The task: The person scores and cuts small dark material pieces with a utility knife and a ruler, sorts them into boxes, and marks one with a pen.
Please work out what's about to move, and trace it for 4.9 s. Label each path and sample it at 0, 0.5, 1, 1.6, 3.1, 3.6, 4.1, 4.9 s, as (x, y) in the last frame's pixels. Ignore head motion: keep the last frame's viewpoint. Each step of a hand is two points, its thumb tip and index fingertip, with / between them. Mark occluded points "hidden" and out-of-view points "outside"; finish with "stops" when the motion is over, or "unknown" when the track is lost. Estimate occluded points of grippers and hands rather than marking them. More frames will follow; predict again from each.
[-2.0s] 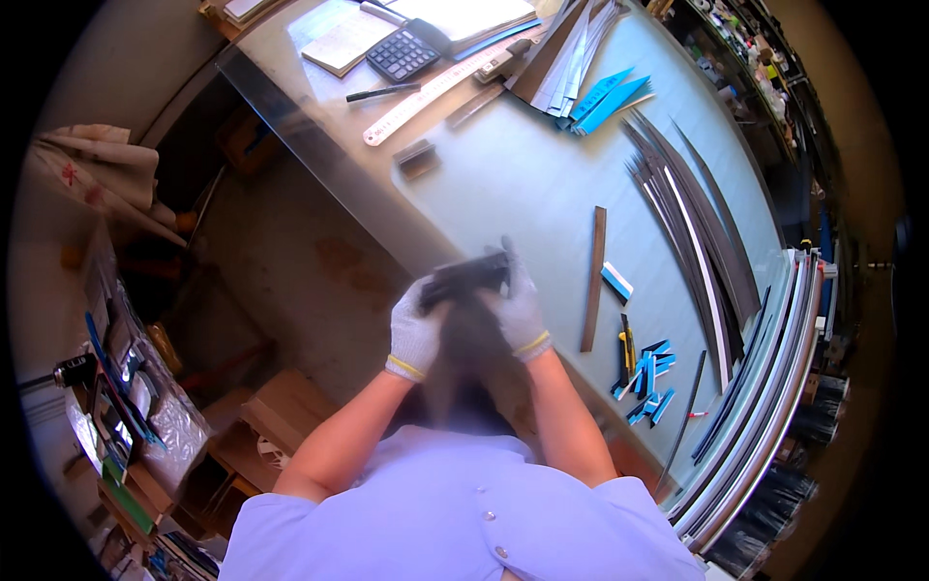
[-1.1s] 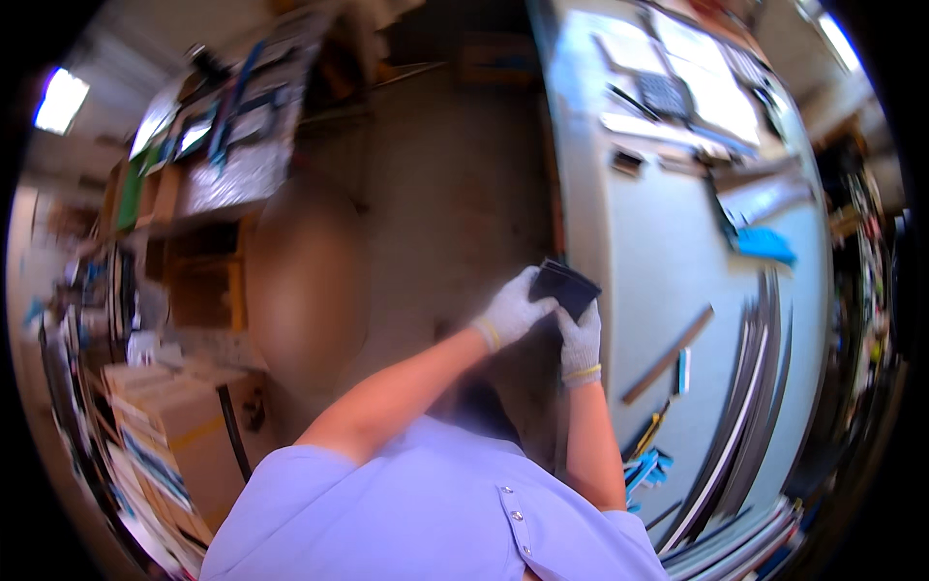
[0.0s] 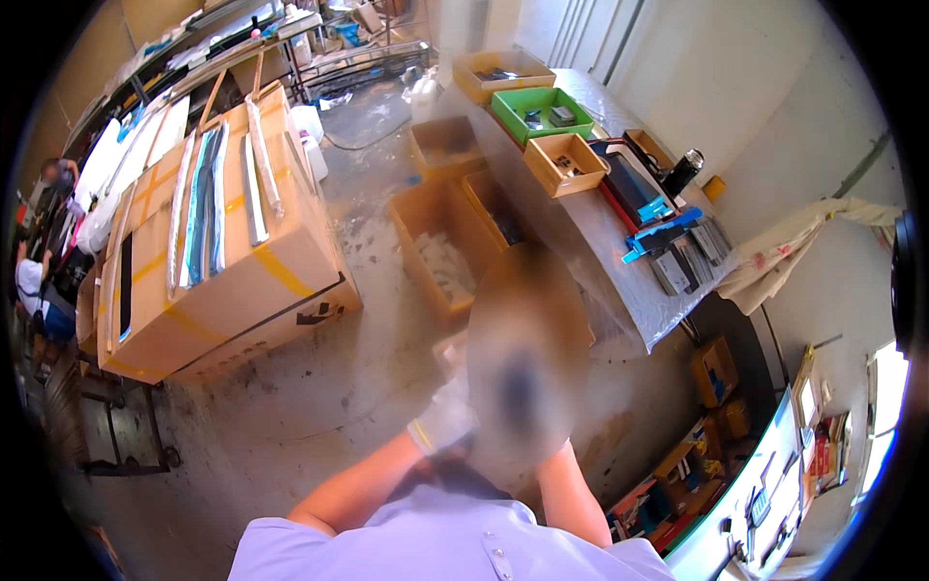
stack of dark square pieces: (515, 395) (463, 263) (426, 172) (433, 173) (429, 344) (425, 292) (423, 165) (403, 159)
cardboard box of white paper scraps: (464, 357) (464, 357) (464, 357) (464, 357) (528, 461) (563, 476) stops
left hand: (508, 412)/(492, 345) (521, 310)/(522, 262) (436, 176)/(435, 167) (426, 175)/(431, 167) (437, 339)/(435, 330) (428, 283)/(435, 280) (417, 156)/(423, 162) (399, 150)/(404, 160)
right hand: (520, 388)/(509, 367) (476, 337)/(474, 308) (409, 199)/(424, 198) (403, 197)/(427, 196) (555, 483)/(556, 491) (544, 435)/(545, 437) (521, 200)/(521, 200) (481, 98)/(486, 99)

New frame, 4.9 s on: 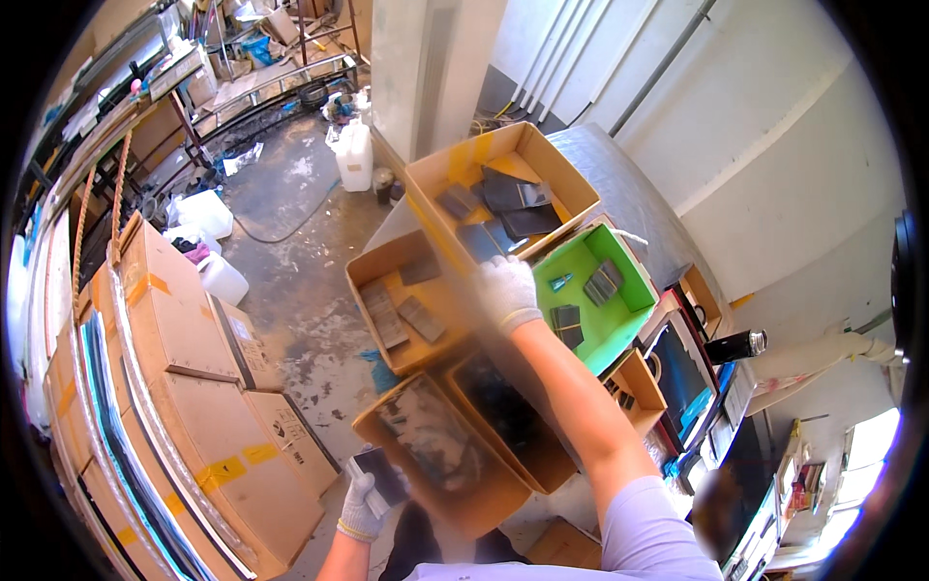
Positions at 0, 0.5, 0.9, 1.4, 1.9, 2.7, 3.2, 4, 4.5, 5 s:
stack of dark square pieces: (379, 476) (359, 478) (350, 476) (346, 470) (345, 469) (350, 471) (371, 466) (388, 469) (387, 473) (381, 517)
banded bundle of dark sheets: (514, 192) (514, 192) (509, 189) (527, 163) (534, 158) (533, 167) (531, 182) stops
left hand: (370, 478)/(374, 454) (346, 475)/(348, 454) (335, 473)/(341, 452) (331, 469)/(340, 447) (330, 469)/(338, 447) (333, 464)/(340, 443) (354, 463)/(363, 438) (375, 463)/(377, 437) (373, 472)/(380, 448) (352, 511)/(382, 484)
right hand: (478, 280)/(486, 277) (491, 224)/(496, 206) (515, 203)/(507, 199) (534, 185)/(537, 187) (528, 184)/(532, 184) (527, 207)/(528, 189) (469, 286)/(480, 258) (469, 295)/(482, 252) (468, 291)/(482, 248) (410, 452)/(421, 374)

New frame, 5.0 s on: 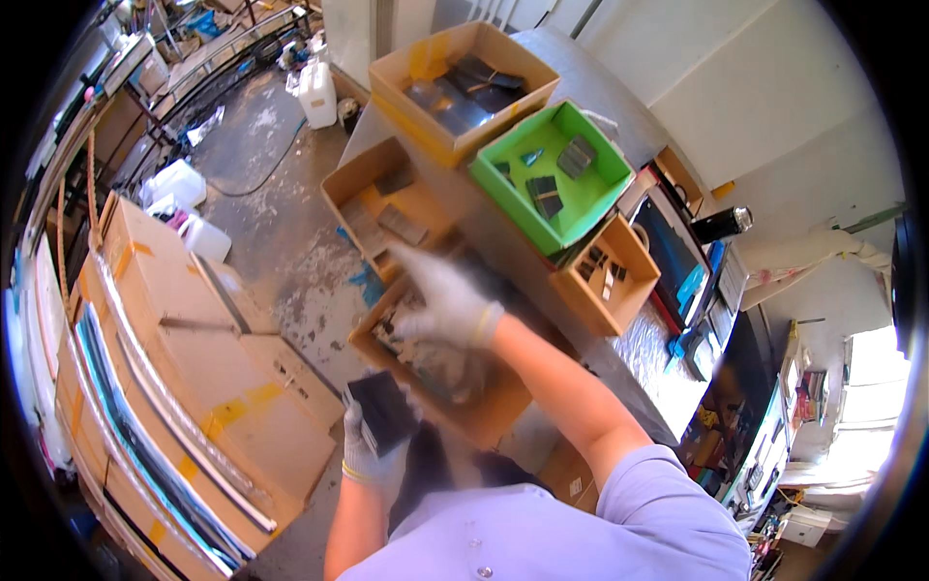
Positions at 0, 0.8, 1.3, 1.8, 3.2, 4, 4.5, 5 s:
stack of dark square pieces: (382, 411) (562, 539) (576, 572) outside outside outside (662, 578) outside
left hand: (350, 406)/(379, 376) (562, 549)/(573, 504) (564, 579)/(564, 561) outside outside outside (659, 580)/(663, 572) outside
right hand: (401, 327)/(401, 242) (569, 536)/(555, 524) (575, 577)/(569, 571) outside outside outside outside outside

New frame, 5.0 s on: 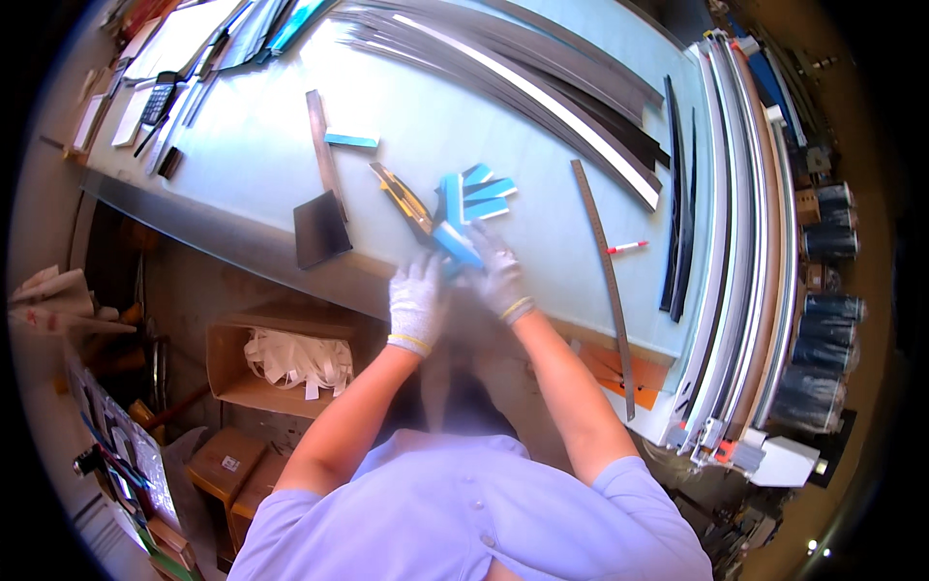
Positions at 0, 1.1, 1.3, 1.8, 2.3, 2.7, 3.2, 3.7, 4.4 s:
bunch of blue offcuts: (466, 221) (486, 248) (480, 251) (460, 262) (416, 334) (332, 440) (262, 524) (266, 516) (266, 516)
left hand: (447, 287)/(440, 255) (483, 217)/(491, 191) (469, 310)/(467, 265) (420, 325)/(383, 314) (438, 362)/(434, 342) (342, 459)/(333, 448) (272, 548)/(291, 542) (314, 527)/(321, 522) (253, 442)/(257, 442)
right hand: (465, 264)/(473, 225) (522, 228)/(528, 197) (502, 239)/(503, 210) (484, 252)/(484, 229) (436, 349)/(428, 335) (324, 462)/(311, 457) (351, 459)/(345, 453) (430, 444)/(435, 435) (373, 392)/(380, 384)

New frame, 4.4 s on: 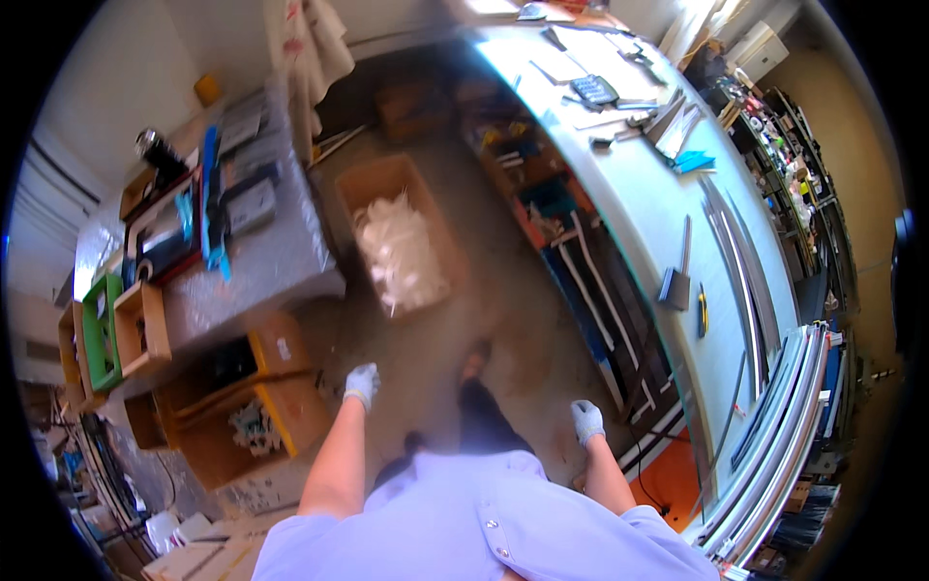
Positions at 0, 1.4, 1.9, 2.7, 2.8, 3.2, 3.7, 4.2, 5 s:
stack of dark square pieces: (675, 289) (675, 289) (675, 289) (675, 289) (671, 280) (658, 277) (671, 274) stops
cardboard box of white paper scraps: (398, 237) (423, 207) (486, 209) stops
black marker pen: (574, 95) (574, 95) (574, 95) (643, 241) (649, 239) (666, 234) (717, 308) (675, 284) (684, 279)
left hand: (366, 364)/(367, 367) (456, 213)/(448, 218) (504, 101)/(503, 96) (618, 238)/(616, 242) (628, 248)/(624, 252) (648, 244)/(643, 249) (654, 300)/(649, 293) (645, 289)/(653, 280) (637, 288)/(647, 277)
right hand: (568, 401)/(569, 399) (605, 159)/(609, 163) (606, 150)/(609, 155) (662, 261)/(655, 258) (682, 300)/(680, 298) (669, 300)/(667, 296) (710, 304)/(703, 302) (669, 287)/(676, 279) (675, 270)/(676, 268)

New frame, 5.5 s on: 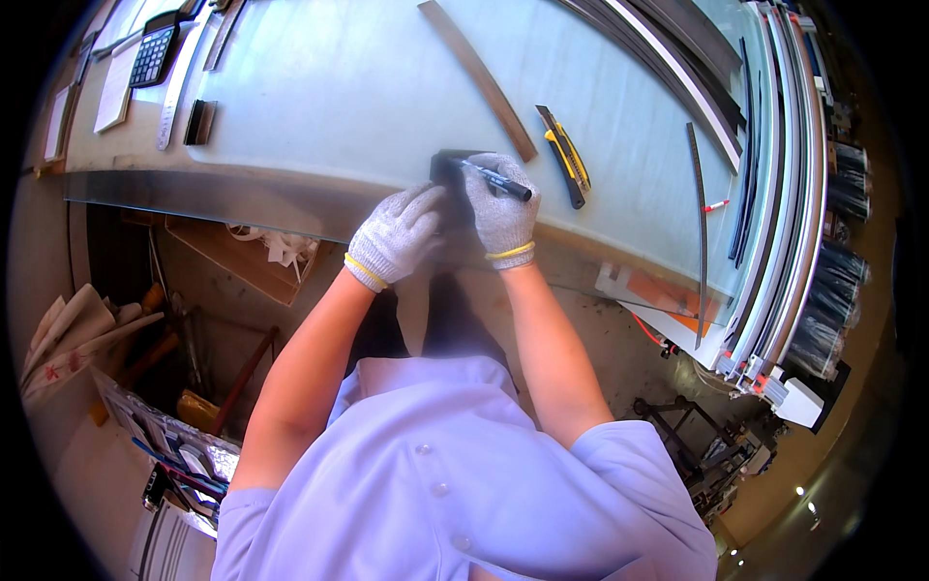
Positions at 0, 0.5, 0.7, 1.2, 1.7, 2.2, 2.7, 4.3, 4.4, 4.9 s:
black marker pen: (495, 179) (496, 184) (496, 181) (500, 182) (500, 185) (512, 183) (509, 185) (516, 183) stops
right hand: (466, 169)/(472, 163) (465, 174)/(470, 171) (466, 169)/(471, 165) (470, 168)/(475, 165) (473, 173)/(479, 168) (483, 168)/(486, 165) (481, 174)/(485, 168) (489, 169)/(494, 165) stops

